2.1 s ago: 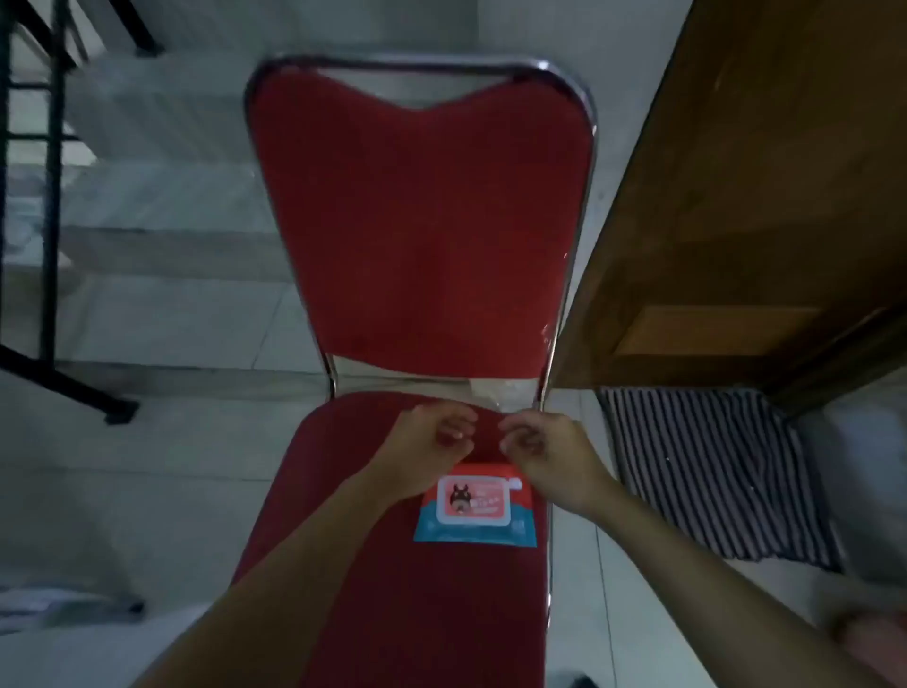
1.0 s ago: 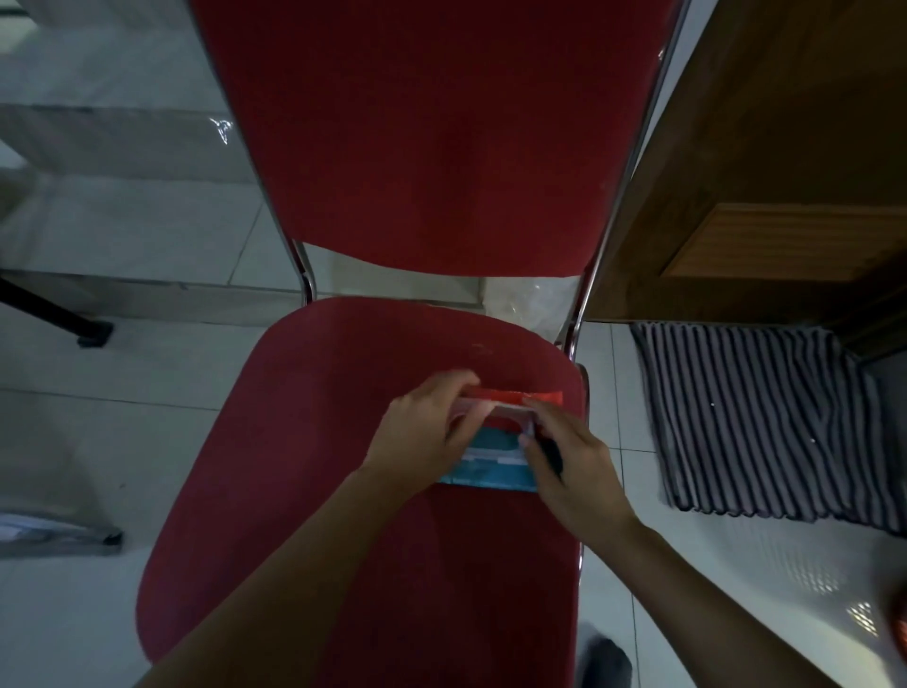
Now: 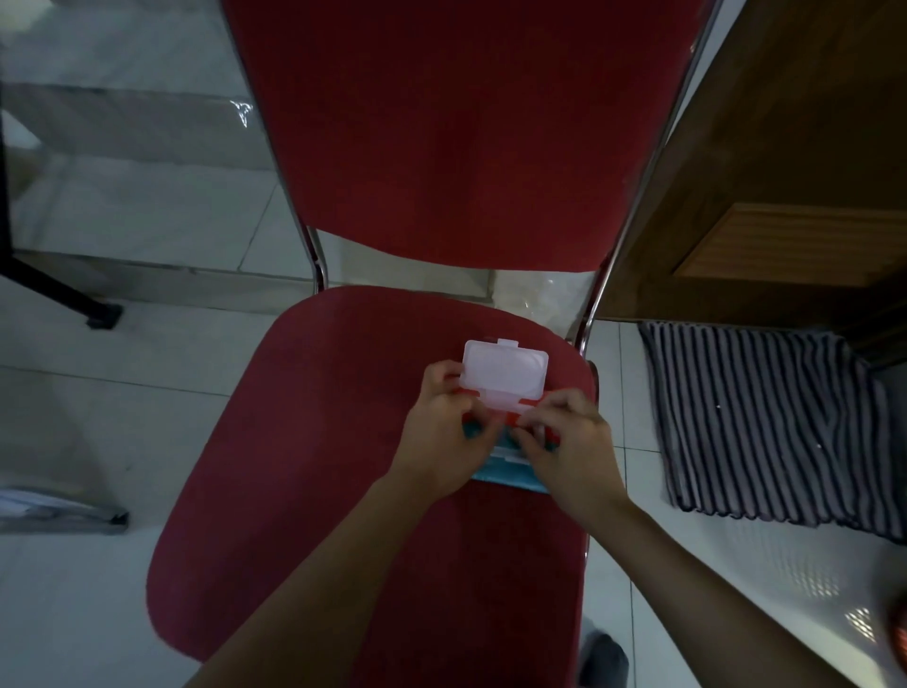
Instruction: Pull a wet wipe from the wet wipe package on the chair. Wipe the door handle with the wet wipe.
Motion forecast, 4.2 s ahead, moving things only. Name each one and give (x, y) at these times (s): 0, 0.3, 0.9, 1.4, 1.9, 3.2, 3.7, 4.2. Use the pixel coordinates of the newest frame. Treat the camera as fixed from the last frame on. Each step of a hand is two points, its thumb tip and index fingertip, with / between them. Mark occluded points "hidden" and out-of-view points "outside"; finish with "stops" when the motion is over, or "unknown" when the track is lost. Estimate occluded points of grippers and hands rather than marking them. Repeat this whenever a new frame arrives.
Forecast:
white wet wipe: hidden (484, 425) (505, 402) (552, 392) (587, 420) (586, 418) hidden hidden
left hand: (497, 418)/(484, 420) (466, 397)/(463, 414) (466, 417)/(460, 432) (473, 416)/(467, 428) (462, 405)/(481, 415) (528, 385)/(525, 367) unknown
right hand: (520, 433)/(518, 423) (498, 430)/(492, 420) (522, 388)/(508, 388) (572, 373)/(571, 372) (579, 379)/(561, 371) (600, 369)/(569, 365) unknown

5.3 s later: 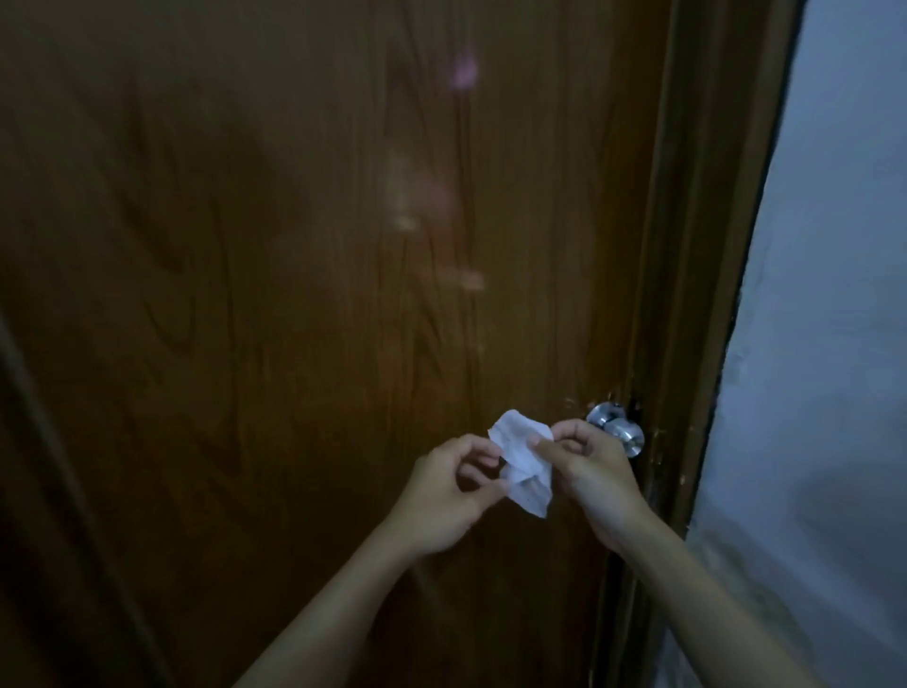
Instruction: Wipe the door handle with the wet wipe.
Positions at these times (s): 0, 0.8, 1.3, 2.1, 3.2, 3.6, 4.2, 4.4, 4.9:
white wet wipe: (524, 460) (645, 414) (655, 420) (649, 433) (634, 432) (638, 438) (643, 440) (633, 424) (635, 422)
left hand: (508, 478)/(507, 445) (598, 408)/(597, 395) (621, 449)/(603, 400) (637, 456)/(599, 396) (635, 462)/(595, 397) (634, 464)/(595, 398) stops
right hand: (531, 441)/(533, 442) (645, 395)/(637, 376) (658, 406)/(644, 391) (656, 434)/(637, 407) (639, 433)/(632, 408) (634, 443)/(634, 442) (635, 450)/(628, 423) (640, 461)/(632, 404) (642, 471)/(631, 411)

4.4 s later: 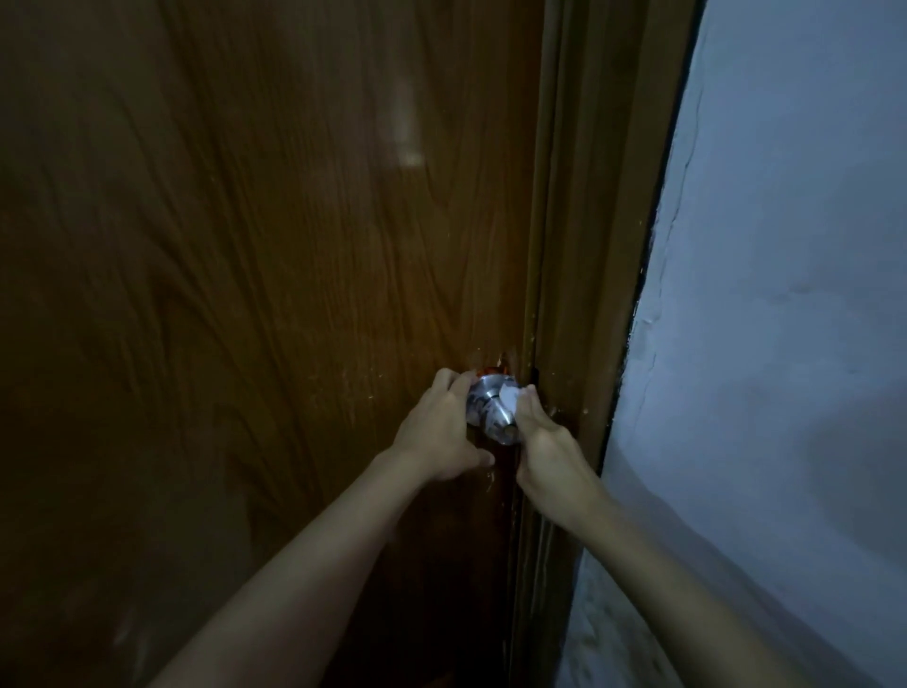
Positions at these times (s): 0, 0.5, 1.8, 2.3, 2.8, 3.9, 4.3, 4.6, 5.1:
white wet wipe: (514, 401) (512, 399) (513, 443) (512, 408) (522, 459) (529, 424) (507, 411) (496, 423) (522, 448)
left hand: (497, 459)/(474, 366) (496, 459)/(473, 364) (493, 478)/(474, 367) (496, 479)/(473, 367) (501, 478)/(477, 374) (524, 433)/(539, 406) (513, 439)/(508, 405) (509, 438)/(485, 412) (519, 442)/(522, 434)
right hand: (516, 447)/(517, 377) (513, 460)/(507, 386) (513, 449)/(499, 427) (512, 433)/(503, 383) (529, 474)/(504, 437) (527, 445)/(523, 399) (525, 442)/(504, 395) (538, 446)/(515, 395) (513, 439)/(509, 395)

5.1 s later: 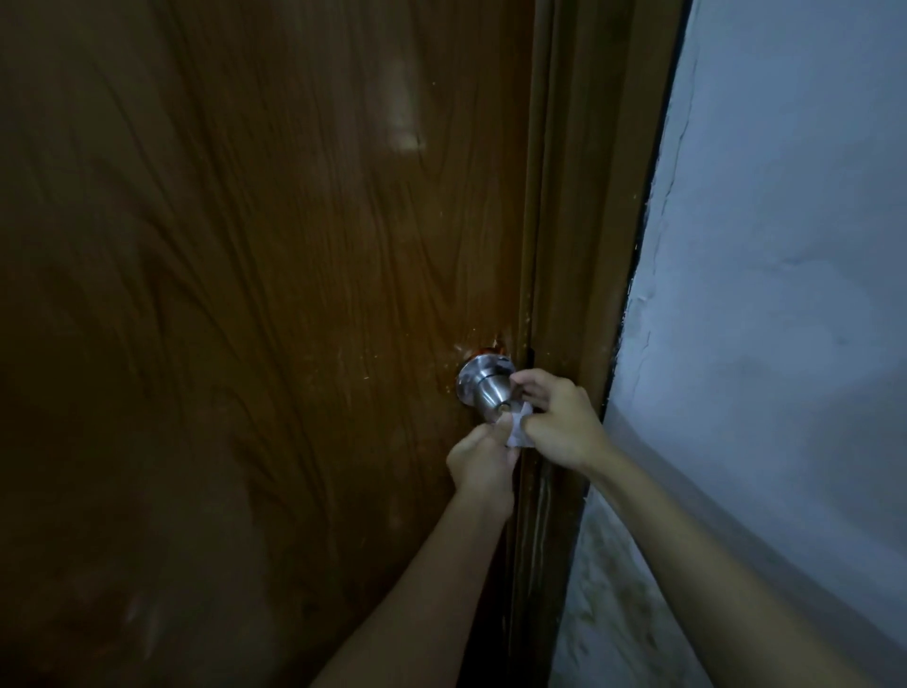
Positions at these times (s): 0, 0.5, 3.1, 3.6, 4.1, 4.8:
white wet wipe: (517, 427) (508, 428) hidden hidden hidden (465, 372)
right hand: (508, 418)/(504, 375) (508, 408)/(501, 371) (482, 396)/(504, 386) stops

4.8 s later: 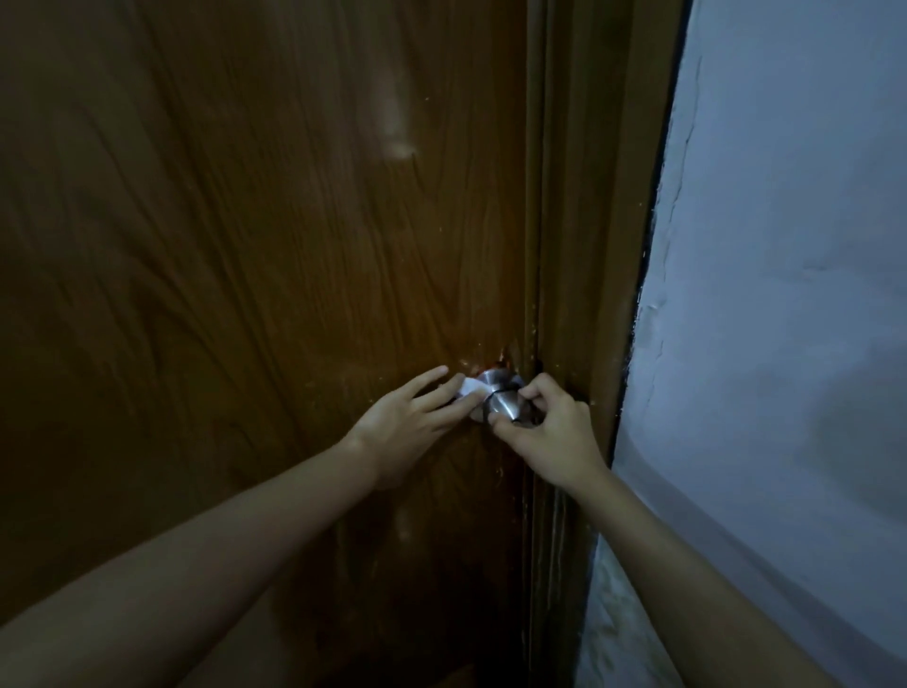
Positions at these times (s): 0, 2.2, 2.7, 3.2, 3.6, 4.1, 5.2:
white wet wipe: (472, 389) hidden hidden (514, 362) (504, 364) hidden (494, 426)
left hand: (427, 456)/(476, 397) (508, 407)/(485, 353) unknown

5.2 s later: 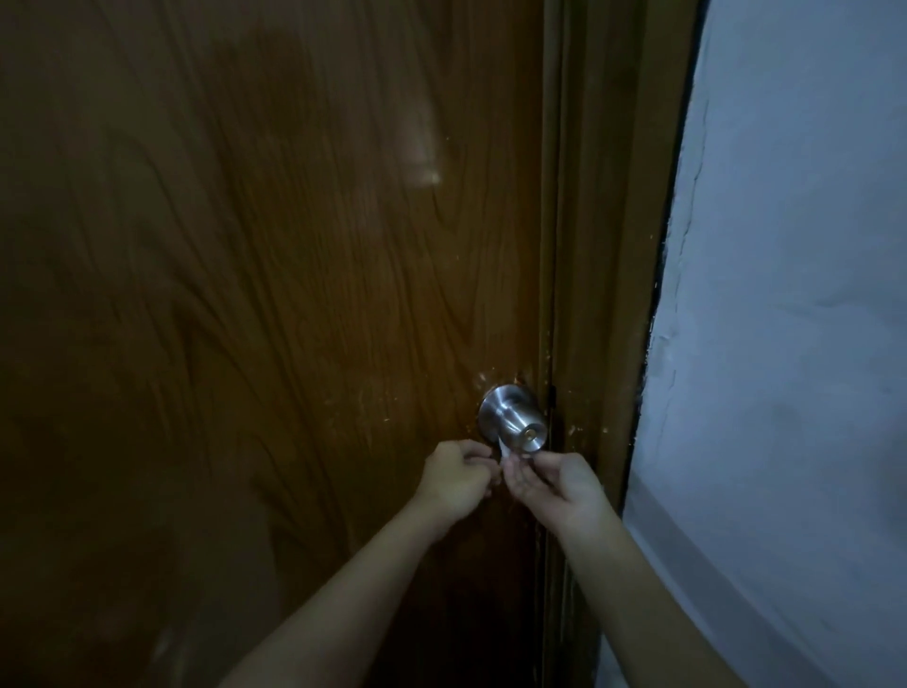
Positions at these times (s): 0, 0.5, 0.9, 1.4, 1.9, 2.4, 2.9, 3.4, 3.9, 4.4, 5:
white wet wipe: (506, 450) (540, 451) (532, 486) (514, 492) (514, 464) (521, 454) (506, 447) (511, 424) (511, 423) (512, 431) (504, 437)
left hand: (494, 463)/(496, 448) (524, 463)/(535, 460) (514, 489)/(520, 485) (491, 478)/(501, 477) (488, 459)/(497, 452) (480, 425)/(512, 440) (453, 395)/(491, 429) (478, 418)/(507, 454) (481, 428)/(504, 456) (508, 430)/(515, 436) (507, 440)/(515, 442)
right hand: (526, 458)/(510, 447) (549, 450)/(539, 438) (553, 478)/(546, 464) (544, 486)/(534, 473) (547, 443)/(531, 433) (539, 415)/(526, 399) (541, 439)/(531, 427) (515, 426)/(515, 391) (512, 434)/(497, 406) (520, 463)/(486, 469) (536, 439)/(515, 404)

